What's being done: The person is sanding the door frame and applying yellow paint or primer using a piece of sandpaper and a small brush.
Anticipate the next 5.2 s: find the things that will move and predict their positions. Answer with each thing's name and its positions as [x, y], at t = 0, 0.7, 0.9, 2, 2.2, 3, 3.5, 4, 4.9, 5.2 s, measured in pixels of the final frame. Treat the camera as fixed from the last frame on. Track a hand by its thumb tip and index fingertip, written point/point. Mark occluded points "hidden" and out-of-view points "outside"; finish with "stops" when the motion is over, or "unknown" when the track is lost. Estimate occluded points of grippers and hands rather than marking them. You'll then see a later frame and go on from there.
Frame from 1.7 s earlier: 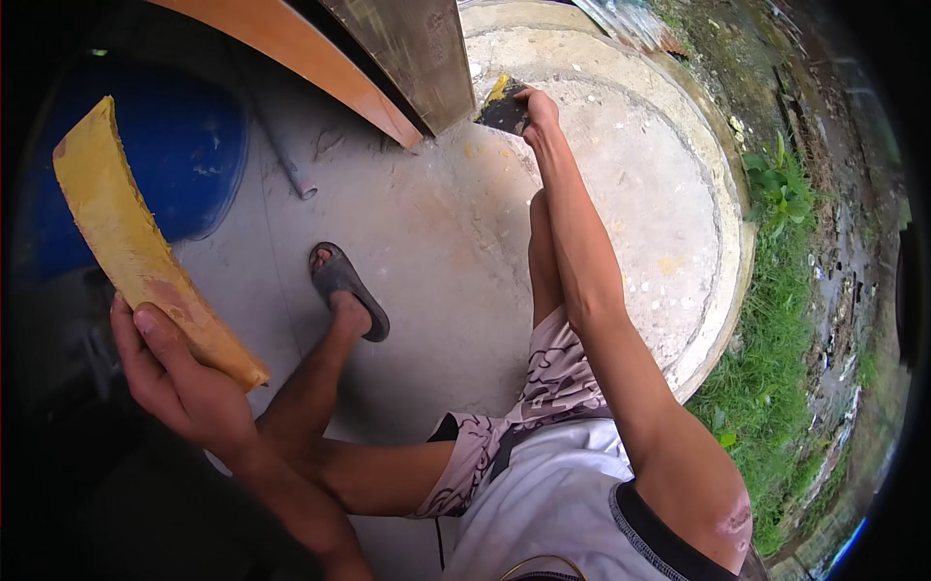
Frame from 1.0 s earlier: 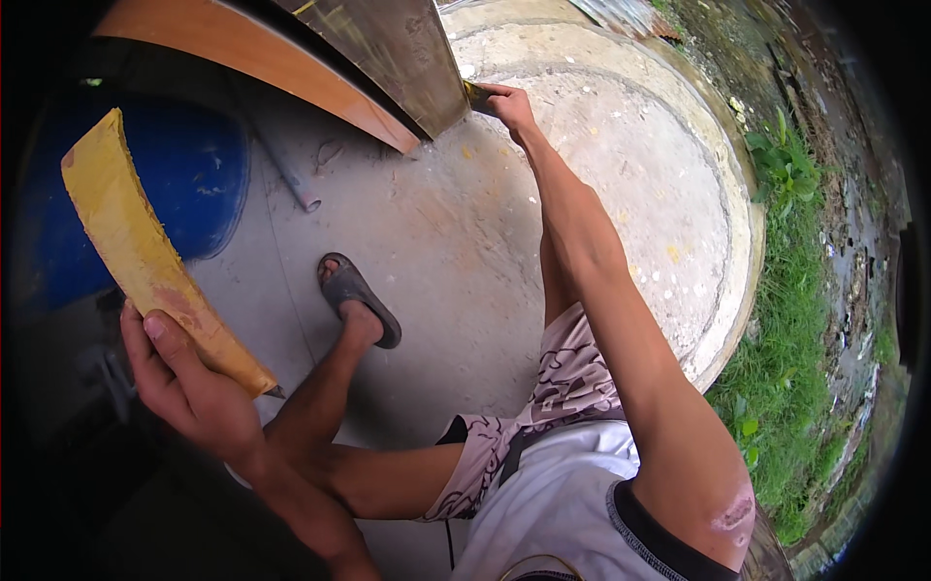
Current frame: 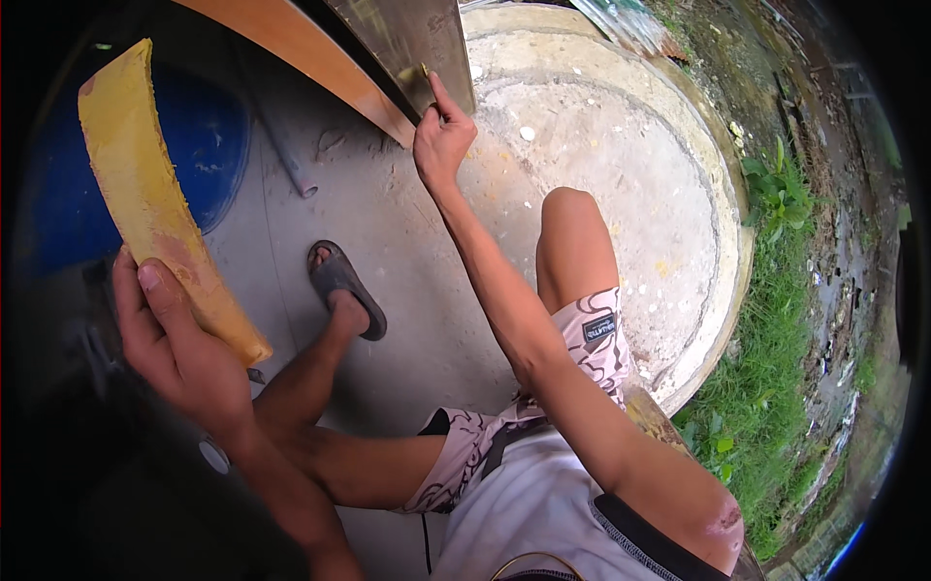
yellow putty-coated board: [154, 211] [161, 206] [174, 183] [147, 223] [146, 220] [172, 195] [334, 95] [478, 226] hidden hidden
black putty scraper: [431, 87] [433, 112] [436, 84] [448, 33] [397, 84] [362, 85] [475, 238] [549, 350] hidden hidden
left hand: [135, 264]/[139, 232] [141, 257]/[147, 227] [154, 232]/[166, 197] [132, 267]/[145, 224] [131, 265]/[142, 228] [156, 240]/[180, 205] [299, 162]/[310, 131] [448, 235]/[450, 225] unknown
right hand: [437, 107]/[435, 73] [428, 137]/[428, 104] [439, 102]/[443, 69] [437, 60]/[449, 27] [409, 104]/[406, 61] [369, 74]/[359, 56] [440, 271]/[427, 265] [544, 332]/[531, 321] unknown

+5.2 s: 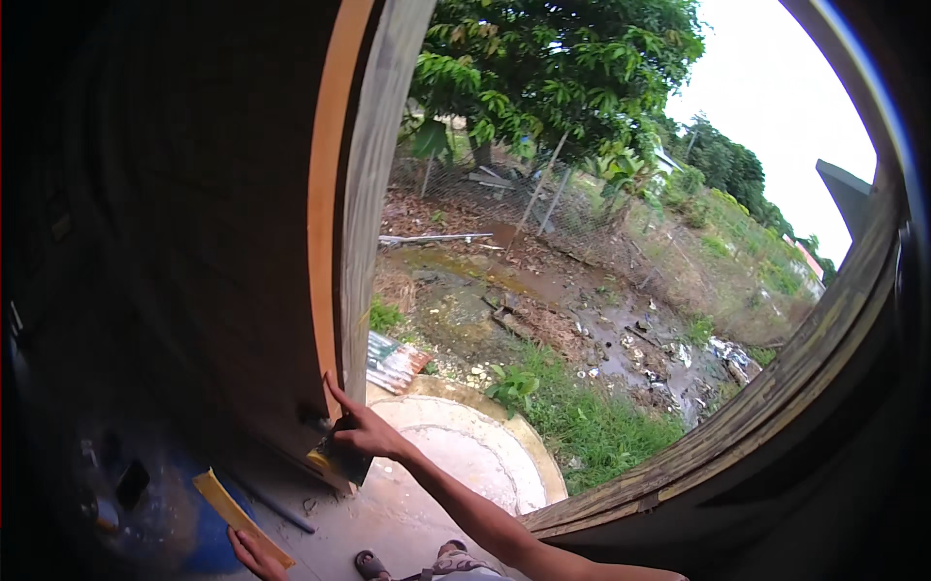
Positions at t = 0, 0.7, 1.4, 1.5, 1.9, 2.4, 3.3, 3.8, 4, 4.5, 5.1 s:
yellow putty-coated board: [239, 519] [479, 424] [513, 441] [523, 449] [539, 492] [555, 528] [322, 474] [225, 394] [215, 390] [264, 369] [233, 354]
black putty scraper: [339, 459] [545, 444] [575, 492] [607, 485] [609, 510] [596, 528] [525, 508] [503, 424] [488, 396] [478, 358] [385, 404]
left hand: [237, 531]/[231, 518] [468, 454]/[471, 446] [508, 443]/[510, 440] [522, 450]/[521, 449] [539, 493]/[538, 487] [550, 545]/[554, 520] [347, 476]/[330, 460] [232, 371]/[222, 371] [233, 361]/[192, 369] [253, 336]/[224, 351] [215, 325]/[188, 333]
right hand: [338, 433]/[330, 368] [552, 452]/[557, 427] [565, 509]/[574, 490] [595, 508]/[614, 483] [607, 528]/[616, 507] [600, 540]/[602, 521] [540, 507]/[529, 490] [516, 417]/[505, 407] [500, 389]/[488, 383] [482, 348]/[471, 348] [382, 396]/[371, 399]

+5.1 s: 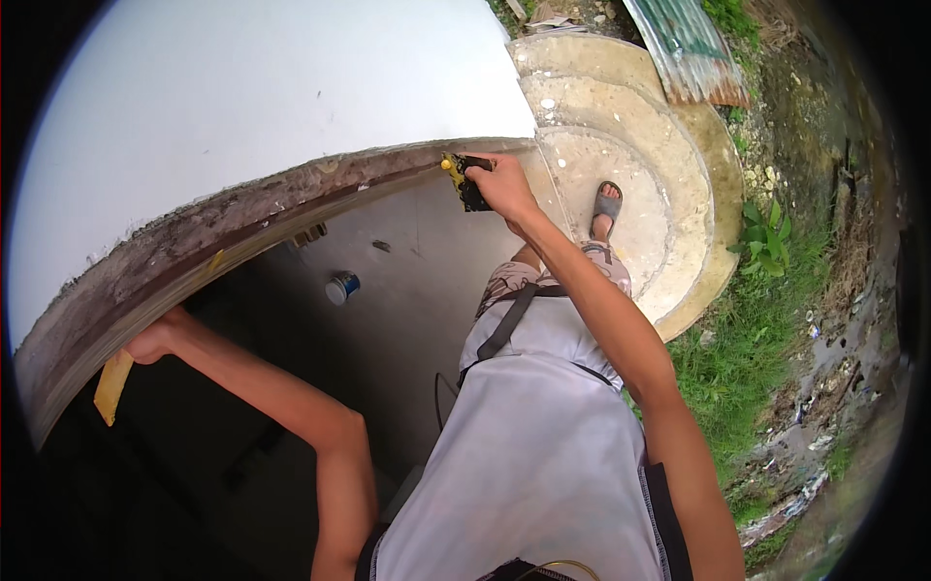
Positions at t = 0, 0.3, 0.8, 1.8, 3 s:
yellow putty-coated board: [116, 375] [117, 388] [116, 394] [114, 402] [112, 394]
black putty scraper: [468, 180] [462, 175] [477, 183] [481, 174] [455, 165]

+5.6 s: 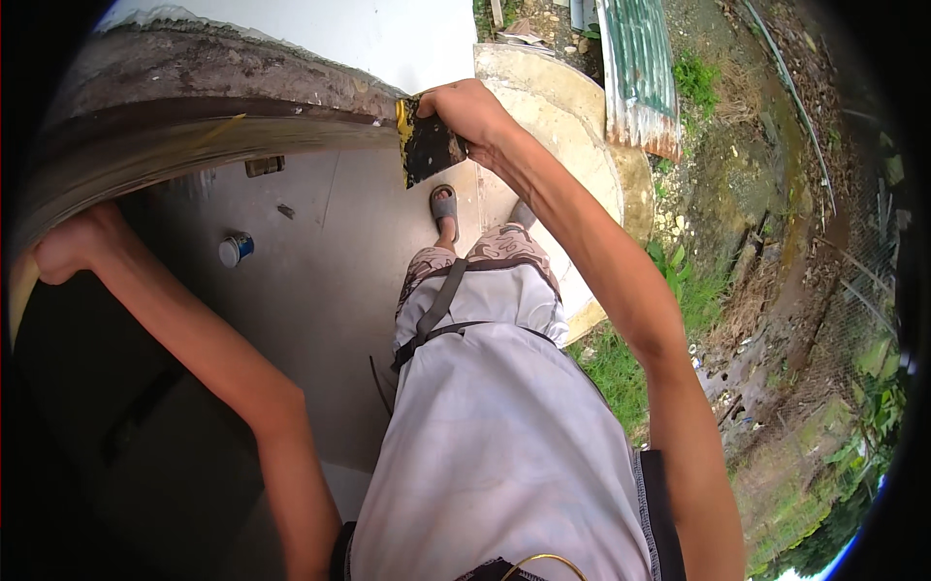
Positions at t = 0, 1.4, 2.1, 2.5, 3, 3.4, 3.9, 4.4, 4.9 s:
black putty scraper: [429, 139] [392, 107] [366, 90] [370, 92] [386, 108] [322, 73] [350, 78] [344, 63] [302, 62]
right hand: [422, 103]/[420, 111] [416, 120]/[391, 98] [393, 103]/[372, 82] [391, 106]/[374, 83] [400, 109]/[376, 90] [344, 92]/[325, 68] [381, 91]/[351, 62] [358, 78]/[320, 53] [346, 108]/[288, 72]

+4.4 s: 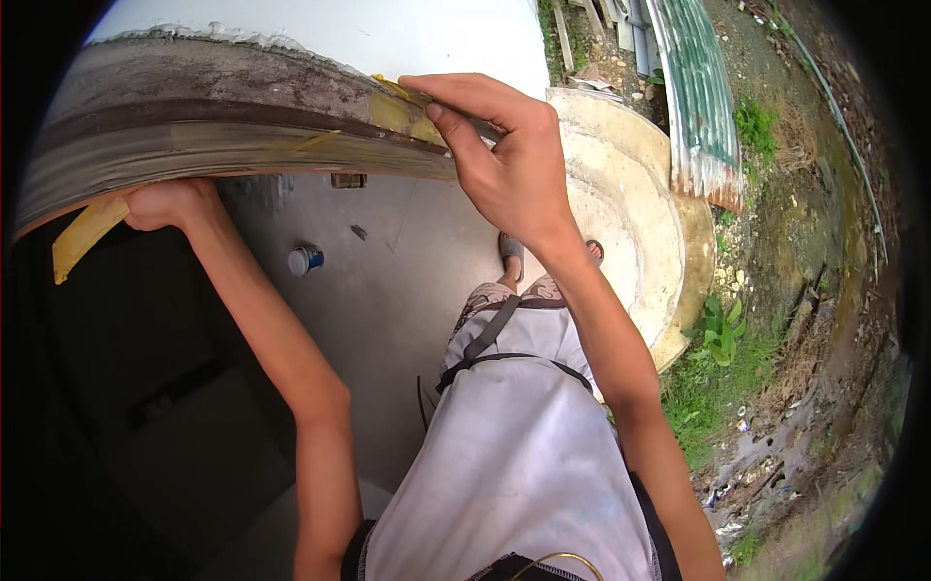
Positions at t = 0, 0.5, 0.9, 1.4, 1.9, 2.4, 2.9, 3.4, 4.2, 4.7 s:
yellow putty-coated board: [92, 232] [92, 232] [95, 230] [94, 230] [94, 233] [106, 218] [99, 223] [106, 220] [108, 220] [129, 339]
black putty scraper: [419, 102] [386, 98] [380, 133] [300, 140] [324, 115] [212, 122] [250, 8] [228, 70] [164, 104] [643, 257]
left hand: [112, 172]/[116, 146] [116, 169]/[122, 146] [116, 172]/[121, 149] [118, 170]/[121, 154] [114, 171]/[118, 157] [112, 173]/[117, 155] [114, 171]/[117, 149] [121, 171]/[120, 152] [127, 170]/[127, 152] [124, 306]/[134, 281]
right hand: [429, 115]/[400, 92] [419, 137]/[375, 104] [411, 112]/[367, 95] [377, 139]/[317, 100] [354, 117]/[300, 99] [285, 175]/[207, 131] [263, 28]/[215, 24] [243, 53]/[211, 41] [173, 101]/[153, 80] [643, 244]/[638, 234]

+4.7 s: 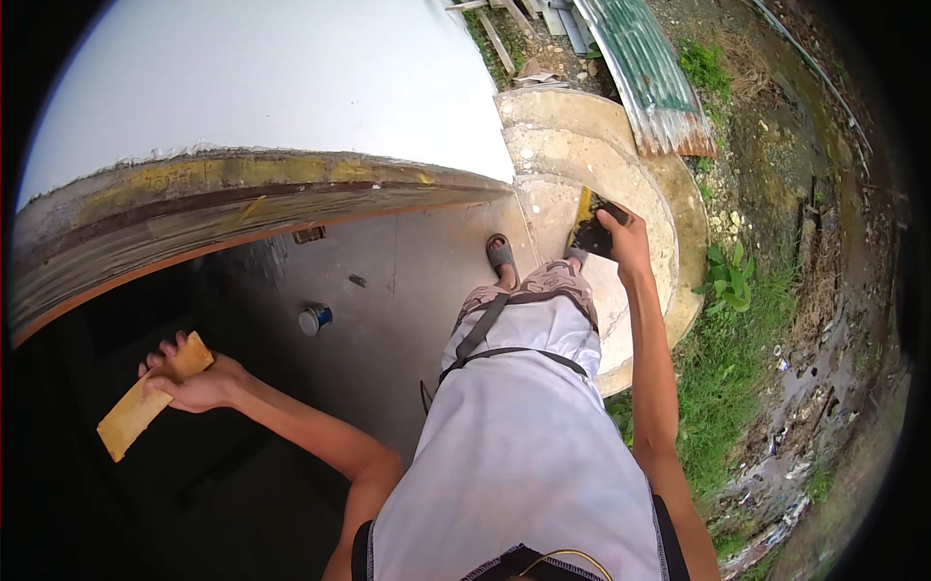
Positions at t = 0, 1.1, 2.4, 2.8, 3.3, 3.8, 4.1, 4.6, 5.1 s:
yellow putty-coated board: [153, 397] [533, 222] [596, 227] [600, 223] [488, 192] [552, 227] [464, 222] [421, 250] [327, 299]
black putty scraper: [596, 225] [604, 229] [726, 209] [658, 219] [786, 270] [592, 233] [697, 216] [698, 239] [568, 246]
left hand: [145, 370]/[150, 351] [526, 231]/[539, 222] [573, 230]/[584, 222] [585, 222]/[595, 219] [489, 201]/[499, 192] [554, 256]/[552, 233] [486, 251]/[482, 231] [440, 278]/[433, 262] [347, 312]/[338, 297]
right hand: [591, 213]/[586, 205] [588, 270]/[582, 241] [739, 232]/[740, 218] [677, 231]/[677, 214] [787, 270]/[791, 263] [580, 275]/[569, 240] [720, 211]/[712, 201] [722, 229]/[715, 230] [566, 238]/[576, 249]

